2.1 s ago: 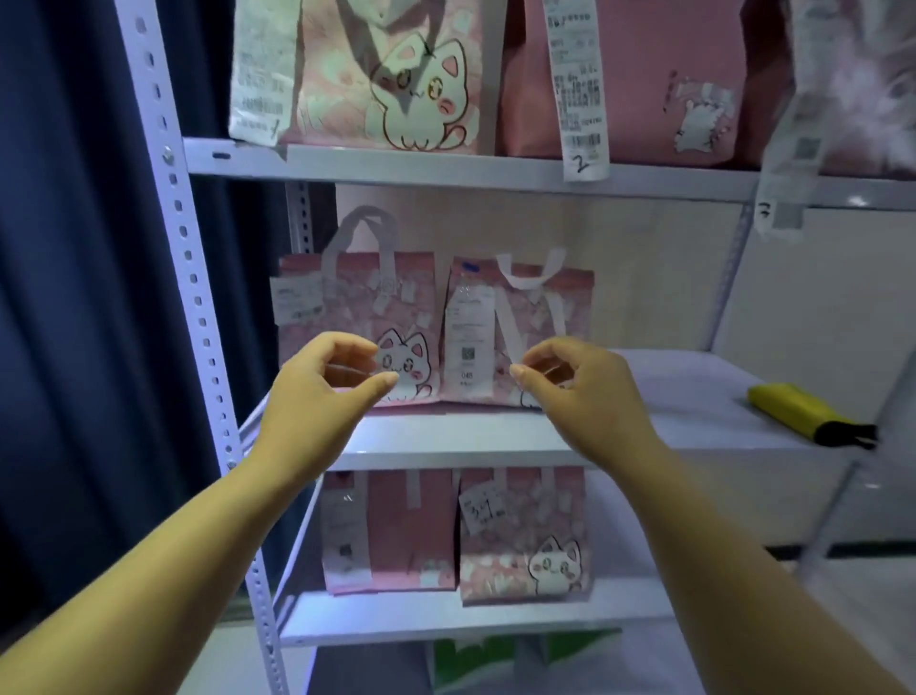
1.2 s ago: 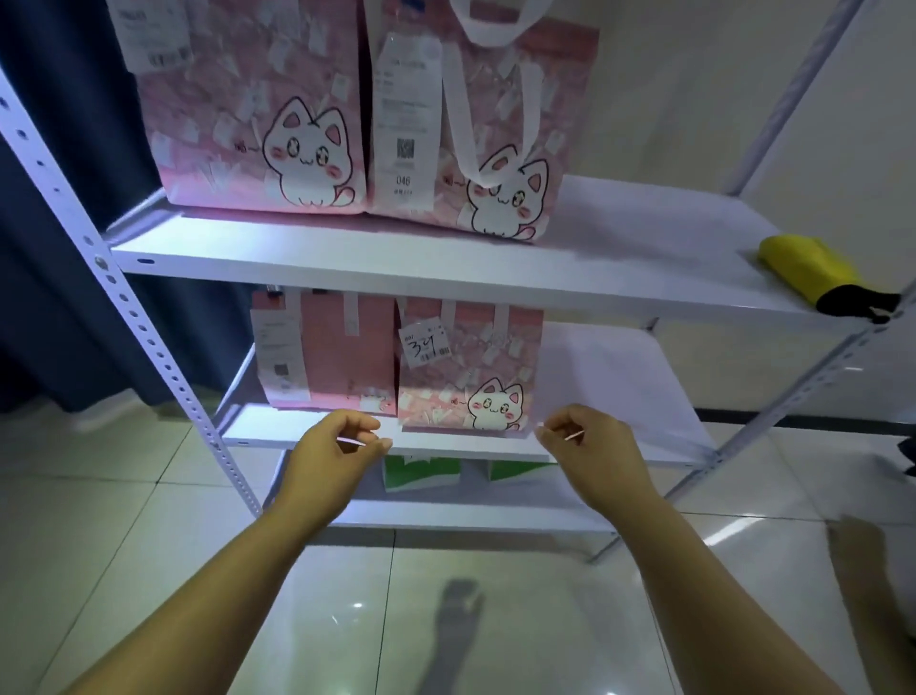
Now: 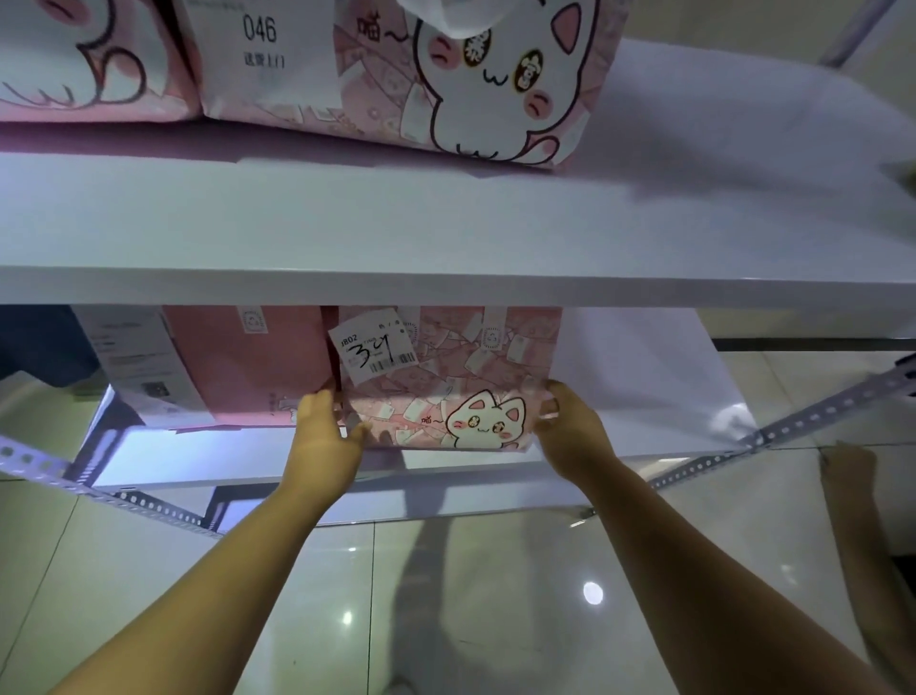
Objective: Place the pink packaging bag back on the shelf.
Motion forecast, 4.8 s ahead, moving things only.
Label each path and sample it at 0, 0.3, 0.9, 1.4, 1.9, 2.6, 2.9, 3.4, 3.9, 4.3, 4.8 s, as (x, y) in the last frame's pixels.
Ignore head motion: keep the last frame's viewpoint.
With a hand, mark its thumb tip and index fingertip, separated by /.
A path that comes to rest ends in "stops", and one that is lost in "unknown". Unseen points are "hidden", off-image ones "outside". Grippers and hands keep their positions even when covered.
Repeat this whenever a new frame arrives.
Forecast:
pink cat bag with handwritten number label: (449, 370) (469, 421) (558, 573) outside hidden hidden hidden hidden hidden outside outside
pink cat bag with 046 receipt: (408, 57) (408, 57) (408, 57) (408, 57) (408, 57) (408, 57) outside outside outside outside (899, 7)
left hand: (365, 421)/(345, 395) (370, 449)/(373, 431) (401, 605)/(404, 586) outside unknown
right hand: (540, 413)/(532, 390) (582, 444)/(564, 449) (700, 560)/(693, 570) (836, 625)/(801, 614) unknown

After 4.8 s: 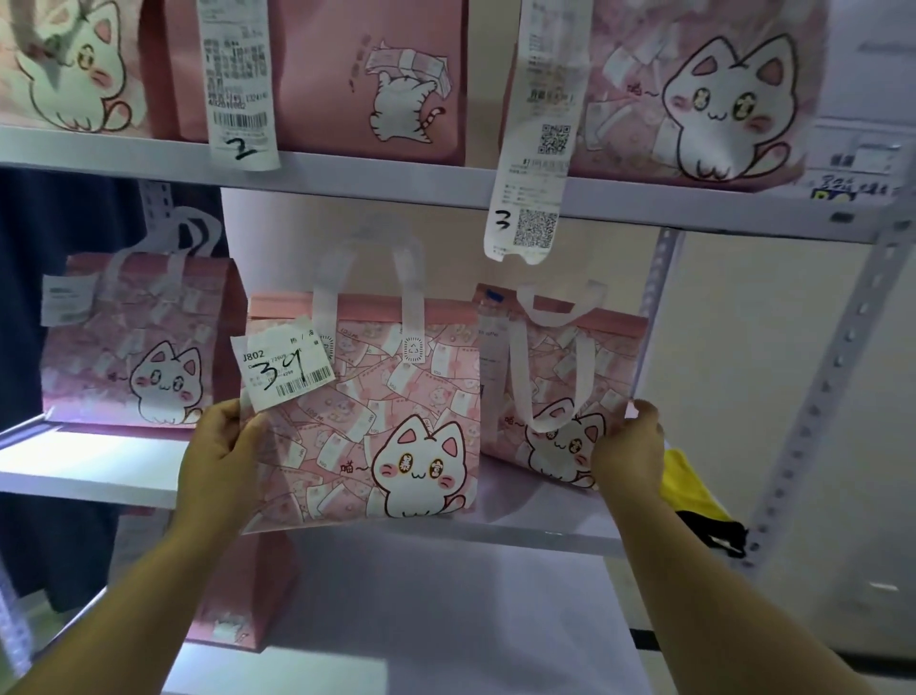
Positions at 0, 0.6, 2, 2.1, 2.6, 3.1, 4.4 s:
pink cat bag with handwritten number label: (365, 410) (322, 390) (330, 372) stops
left hand: (262, 412)/(262, 404) (216, 389)/(218, 379) (255, 401)/(242, 367) (276, 402)/(265, 372) (451, 402)/(449, 368) (474, 391)/(451, 356) (462, 407)/(448, 377)
right hand: (620, 435)/(639, 404) (425, 397)/(435, 374) (432, 406)/(437, 394) (451, 411)/(453, 403) (606, 430)/(625, 422) (612, 413)/(618, 417) (637, 410)/(644, 389)

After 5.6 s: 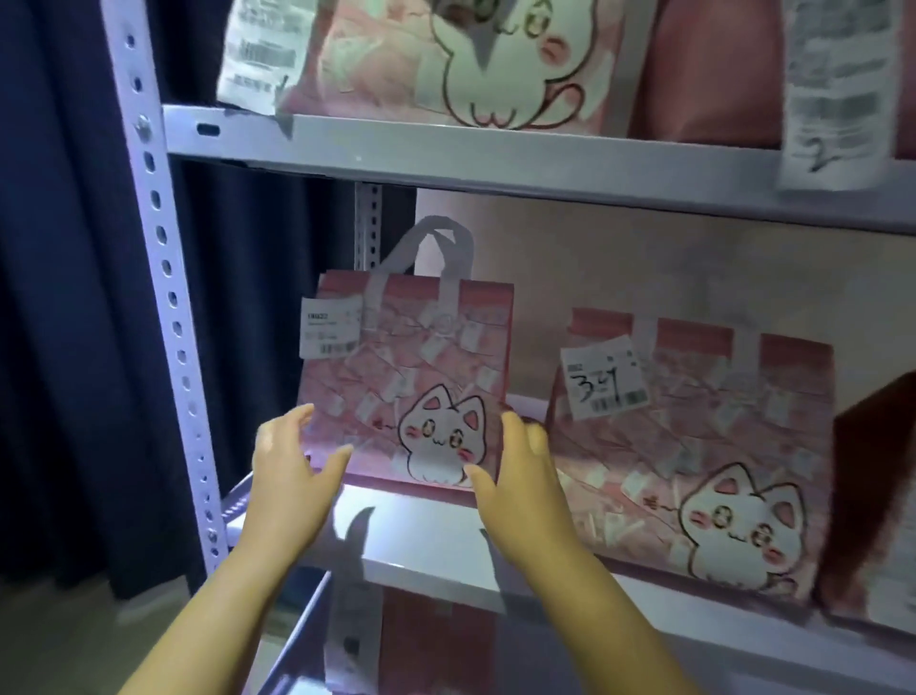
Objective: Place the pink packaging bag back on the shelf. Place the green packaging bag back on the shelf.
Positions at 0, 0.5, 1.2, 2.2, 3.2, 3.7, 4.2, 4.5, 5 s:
pink cat bag with J8022 label: (408, 381) (414, 385) (396, 433) outside outside outside (655, 669) stops
left hand: (346, 451)/(316, 405) (329, 440)/(298, 414) (243, 568)/(204, 501) outside outside outside outside outside outside
right hand: (469, 458)/(496, 408) (465, 459)/(502, 432) (486, 584)/(505, 524) outside outside outside outside outside outside

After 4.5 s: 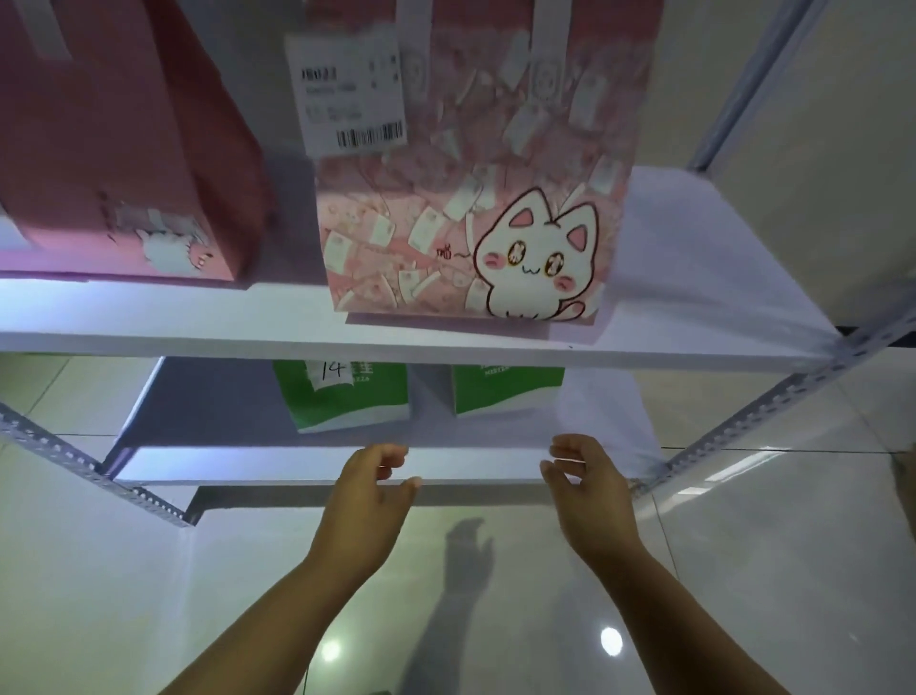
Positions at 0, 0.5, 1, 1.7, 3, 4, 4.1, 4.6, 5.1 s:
left hand: (416, 475)/(410, 451) (434, 453)/(429, 437) (356, 447)/(349, 432) (279, 413)/(279, 405) unknown
right hand: (546, 461)/(550, 442) (520, 450)/(523, 435) (431, 429)/(433, 420) (400, 400)/(400, 394) unknown

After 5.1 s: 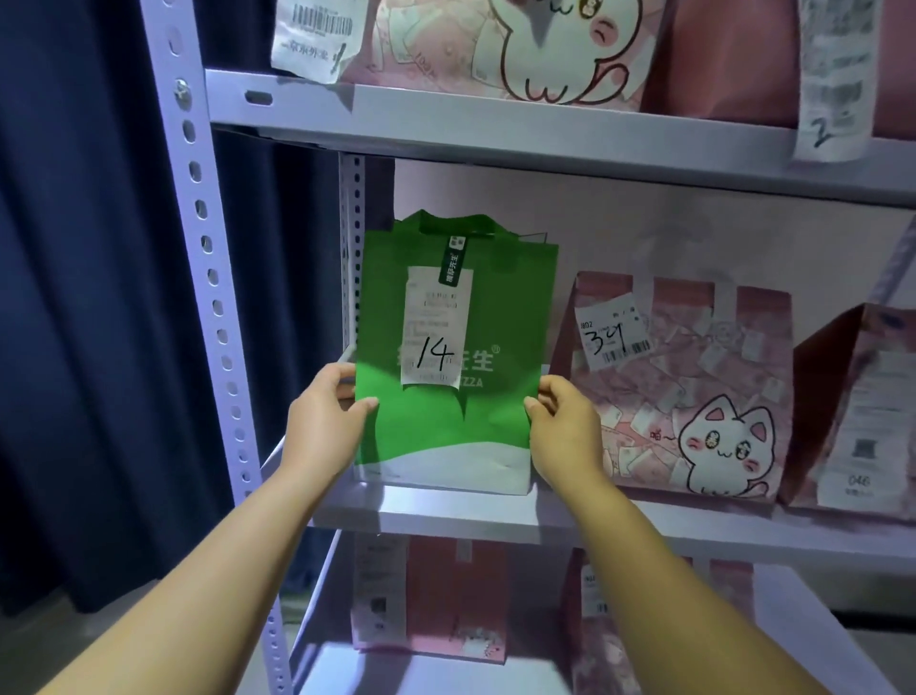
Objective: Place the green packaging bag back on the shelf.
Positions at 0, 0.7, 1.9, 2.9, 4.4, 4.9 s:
pink cat bag with J8022 label: (644, 631) (644, 631) (644, 631) (655, 610) (570, 571) (570, 571)
green pizza bag with 14 receipt: (452, 361) (446, 378) (446, 378) (446, 378) (446, 378) hidden
left hand: (375, 400)/(362, 373) (377, 426)/(362, 401) outside (614, 690)/(575, 645) outside/(570, 683) outside
right hand: (531, 398)/(523, 388) (567, 430)/(566, 428) outside outside/(757, 670) outside/(721, 677) outside

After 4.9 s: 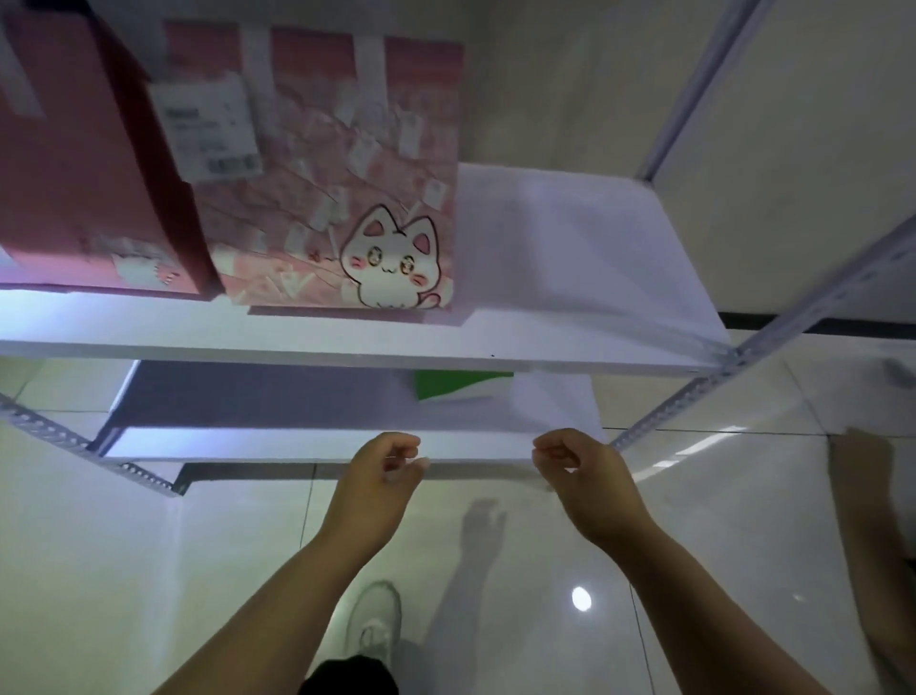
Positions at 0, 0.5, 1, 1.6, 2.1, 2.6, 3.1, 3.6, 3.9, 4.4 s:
green Mister Pizza bag with barcode tag: (461, 384) (461, 384) (461, 384) (469, 401) (532, 507) (623, 602) (705, 576) (752, 445) (661, 361) (581, 263)
left hand: (425, 457)/(423, 445) (438, 434)/(435, 427) (431, 395)/(402, 370) (433, 411)/(434, 411) (476, 495)/(481, 498) (535, 544)/(544, 550) (573, 505)/(592, 526) (582, 418)/(616, 448) (538, 344)/(561, 348) (494, 279)/(496, 249)
right hand: (537, 455)/(532, 448) (517, 446)/(514, 443) (498, 398)/(523, 375) (524, 416)/(518, 412) (577, 510)/(569, 506) (651, 564)/(645, 568) (736, 519)/(729, 513) (795, 426)/(796, 429) (718, 371)/(709, 359) (663, 300)/(658, 282)

